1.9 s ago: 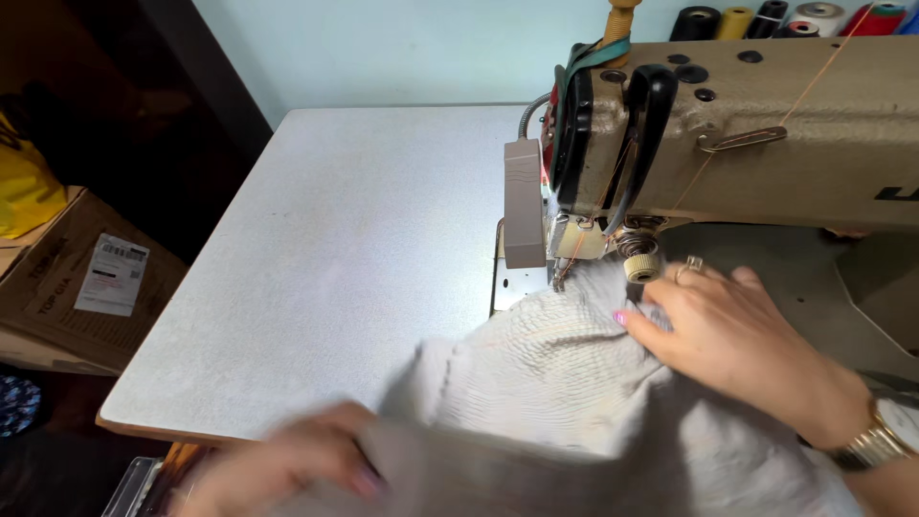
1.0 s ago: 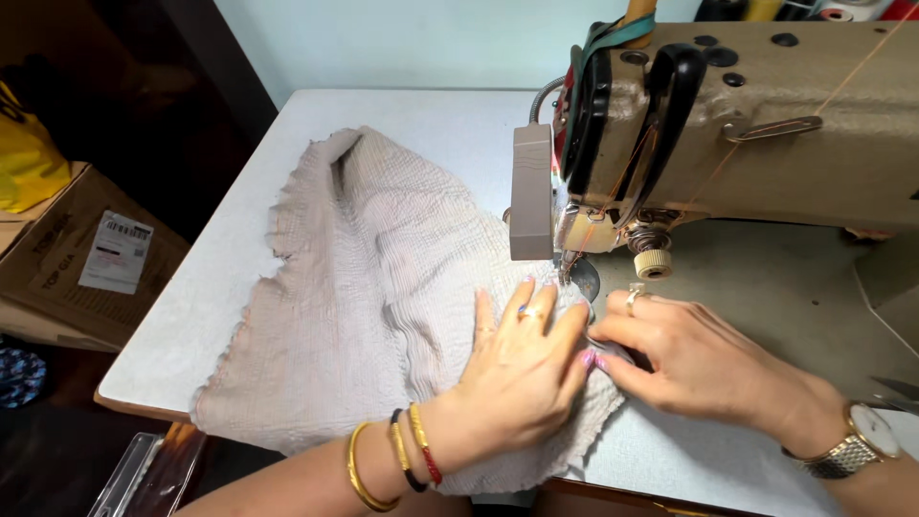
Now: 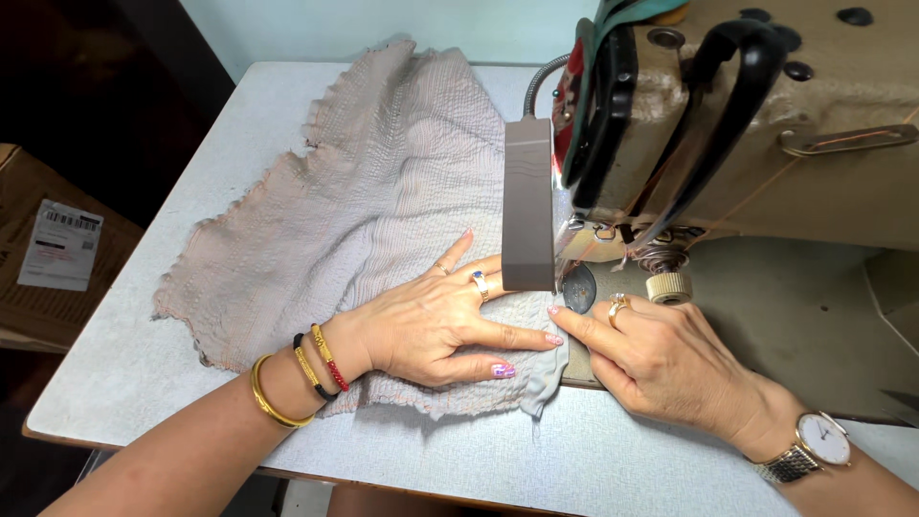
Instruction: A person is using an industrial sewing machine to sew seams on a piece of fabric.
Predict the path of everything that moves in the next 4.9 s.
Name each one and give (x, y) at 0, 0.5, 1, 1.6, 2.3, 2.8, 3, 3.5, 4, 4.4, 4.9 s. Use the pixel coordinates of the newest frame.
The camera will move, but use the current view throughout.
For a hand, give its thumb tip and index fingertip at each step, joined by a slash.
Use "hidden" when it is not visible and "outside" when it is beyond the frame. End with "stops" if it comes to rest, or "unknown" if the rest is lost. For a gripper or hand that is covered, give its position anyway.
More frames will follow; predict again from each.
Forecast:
light grey crinkled fabric piece: (376, 237) (373, 221) (368, 218) (365, 210) (361, 204) (353, 198) (350, 199) (355, 302) (393, 427) (671, 468) (715, 438)
left hand: (509, 368)/(557, 347) (508, 342)/(557, 315) (530, 376)/(560, 345) (531, 344)/(565, 312) (538, 337)/(568, 316) (522, 289)/(526, 268) (500, 251)/(501, 233) (423, 277)/(395, 231) (451, 291)/(425, 276) (514, 387)/(528, 323) (586, 396)/(559, 317)
right hand: (598, 346)/(557, 314) (604, 335)/(566, 302) (610, 332)/(570, 304) (611, 325)/(576, 285) (613, 319)/(573, 301) (616, 310)/(569, 280) (619, 312)/(576, 278) (432, 454)/(413, 364) (594, 515)/outside (744, 401)/(761, 429) (752, 273)/(768, 287)

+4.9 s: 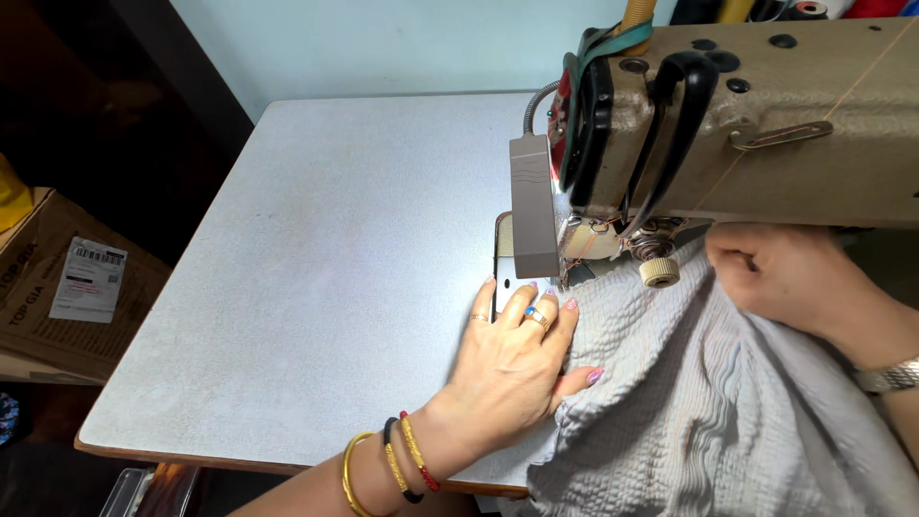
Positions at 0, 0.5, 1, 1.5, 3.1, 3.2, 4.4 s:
light grey crinkled fabric piece: (718, 409) (715, 403) (687, 418) (685, 420) (630, 431) (613, 436) (377, 301)
left hand: (597, 378)/(568, 308) (601, 366)/(577, 299) (598, 386)/(561, 309) (591, 362)/(549, 283) unknown
right hand: (740, 262)/(754, 272) (720, 247)/(734, 273) (632, 351)/(629, 289) (625, 332)/(626, 269) (624, 334)/(634, 329) (625, 347)/(633, 333) (614, 317)/(573, 290)

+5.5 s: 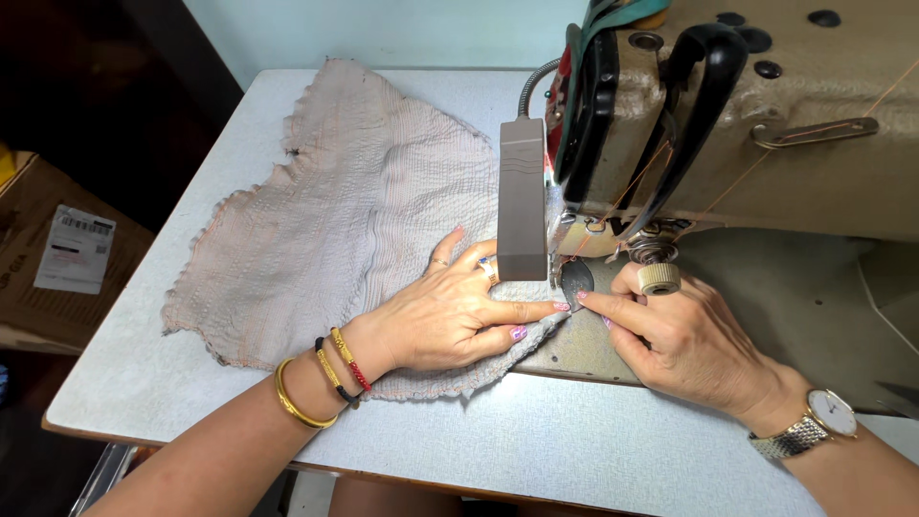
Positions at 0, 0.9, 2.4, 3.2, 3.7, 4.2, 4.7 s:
light grey crinkled fabric piece: (359, 237) (364, 220) (339, 226) (305, 369) (344, 389) (328, 384) (319, 367)
left hand: (520, 333)/(565, 311) (509, 338)/(550, 335) (451, 305)/(458, 238) (534, 457)/(554, 359) (587, 480)/(580, 363) (576, 435)/(532, 296) (563, 398)/(530, 268)
right hand: (621, 311)/(583, 294) (614, 337)/(558, 325) (639, 309)/(586, 286) (624, 321)/(576, 301) (646, 312)/(595, 298) stops

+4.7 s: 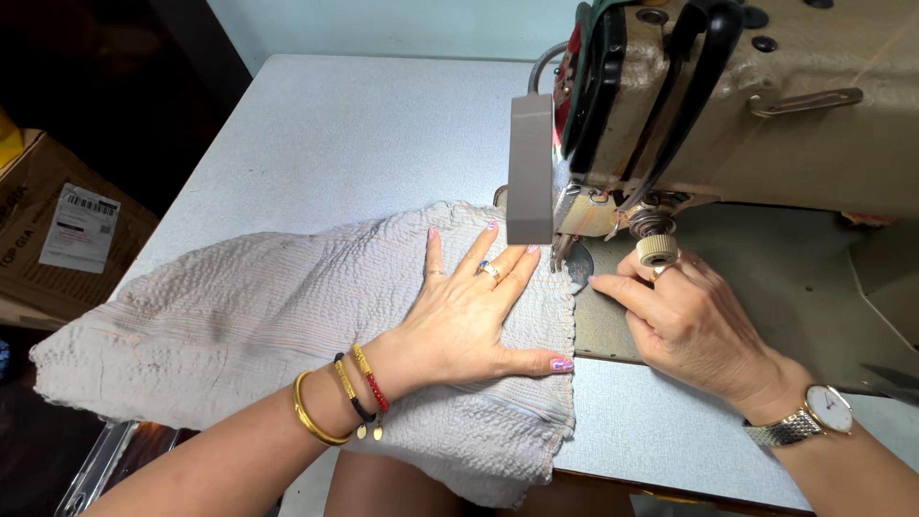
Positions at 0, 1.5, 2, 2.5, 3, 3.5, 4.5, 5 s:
light grey crinkled fabric piece: (330, 333) (335, 301) (328, 279) (330, 278) (329, 267) (334, 253) (340, 234) (345, 219)
left hand: (565, 368)/(535, 247) (546, 272)/(540, 172) (549, 403)/(541, 314) (559, 375)/(546, 283) (564, 337)/(545, 250) (571, 297)/(558, 230) (546, 330)/(535, 250) (550, 299)/(550, 232)
right hand: (646, 291)/(596, 282) (633, 301)/(577, 277) (622, 307)/(566, 294) (625, 307)/(575, 291) (624, 301)/(582, 289) (632, 296)/(585, 289) (634, 293)/(590, 291) (637, 292)/(593, 292)

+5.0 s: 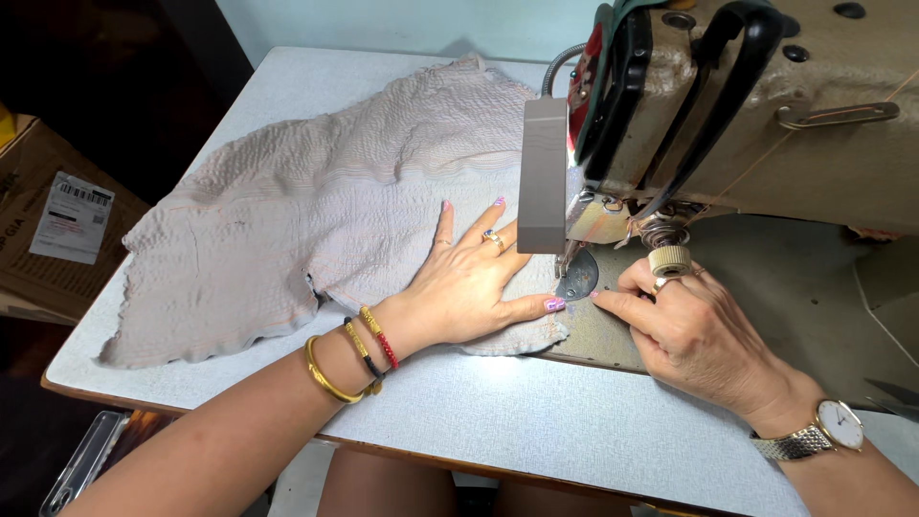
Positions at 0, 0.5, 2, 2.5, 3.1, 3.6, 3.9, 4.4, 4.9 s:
light grey crinkled fabric piece: (347, 218) (348, 213) (584, 410) (621, 409) (677, 410) (696, 412) (698, 404) (685, 419) (694, 411)
left hand: (556, 306)/(557, 237) (541, 269)/(545, 213) (479, 374)/(515, 302) (523, 428)/(544, 305) (623, 432)/(561, 301) (631, 414)/(568, 290) (633, 387)/(567, 276) (584, 421)/(584, 339) (596, 394)/(580, 309)
right hand: (644, 301)/(599, 300) (648, 302)/(600, 301) (704, 280)/(699, 290) (698, 310)/(685, 290) (680, 265)/(693, 269) (652, 244)/(682, 255) (625, 226)/(667, 242) (637, 296)/(632, 266) (625, 260)/(636, 269)

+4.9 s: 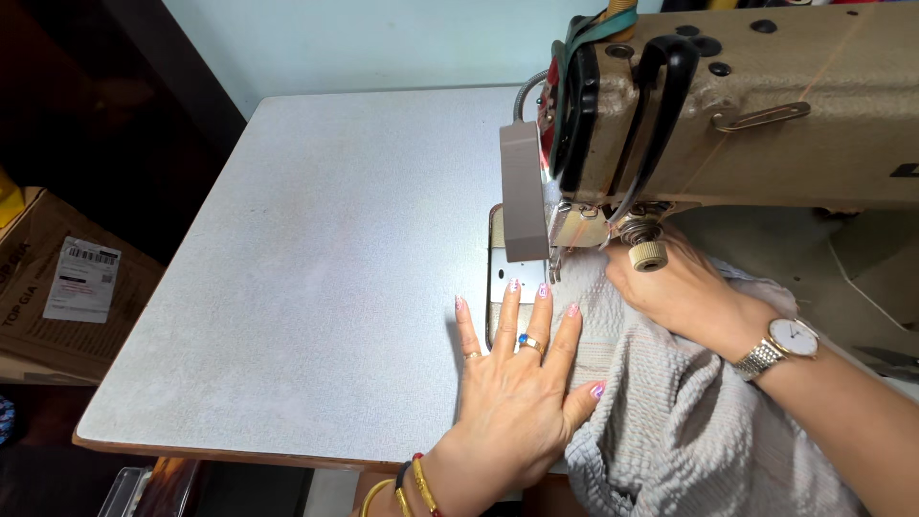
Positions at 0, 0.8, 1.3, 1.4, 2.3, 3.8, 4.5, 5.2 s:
light grey crinkled fabric piece: (696, 395) (715, 378) (739, 344) (741, 344) (741, 326) (745, 314) stops
left hand: (602, 389)/(577, 310) (600, 354)/(570, 290) (566, 381)/(554, 352) (571, 380)/(555, 353) (543, 356)/(554, 329) (537, 328)/(548, 298) (528, 310)/(535, 288) (523, 316)/(550, 310)
right hand: (615, 260)/(626, 268) (617, 313)/(600, 280) (623, 380)/(586, 328) (627, 379)/(586, 327) (624, 373)/(575, 365) (621, 291)/(582, 254) (569, 342)/(591, 260) (593, 309)/(591, 260)

